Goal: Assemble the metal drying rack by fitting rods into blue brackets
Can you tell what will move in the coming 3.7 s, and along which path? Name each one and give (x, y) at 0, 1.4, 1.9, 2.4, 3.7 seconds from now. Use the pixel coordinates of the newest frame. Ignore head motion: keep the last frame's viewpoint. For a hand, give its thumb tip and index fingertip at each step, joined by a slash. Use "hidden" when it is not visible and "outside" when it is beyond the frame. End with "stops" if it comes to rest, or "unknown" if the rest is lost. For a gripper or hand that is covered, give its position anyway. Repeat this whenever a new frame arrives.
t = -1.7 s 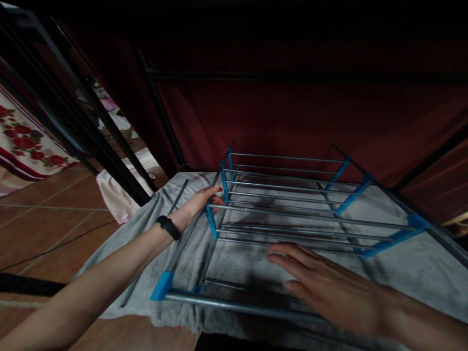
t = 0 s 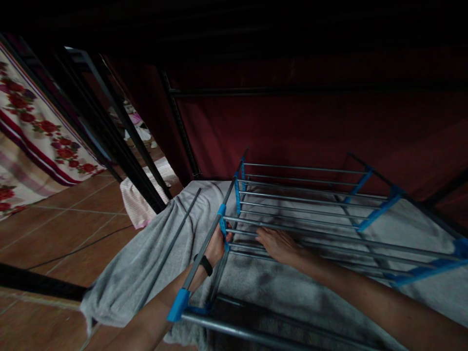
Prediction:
metal drying rack with blue brackets: (314, 240) (302, 230) (306, 232) (300, 233) (313, 242)
right hand: (257, 240)/(259, 241) (277, 240)/(275, 240) (273, 240)/(274, 239) (283, 251)/(269, 241) (277, 254)/(276, 257)

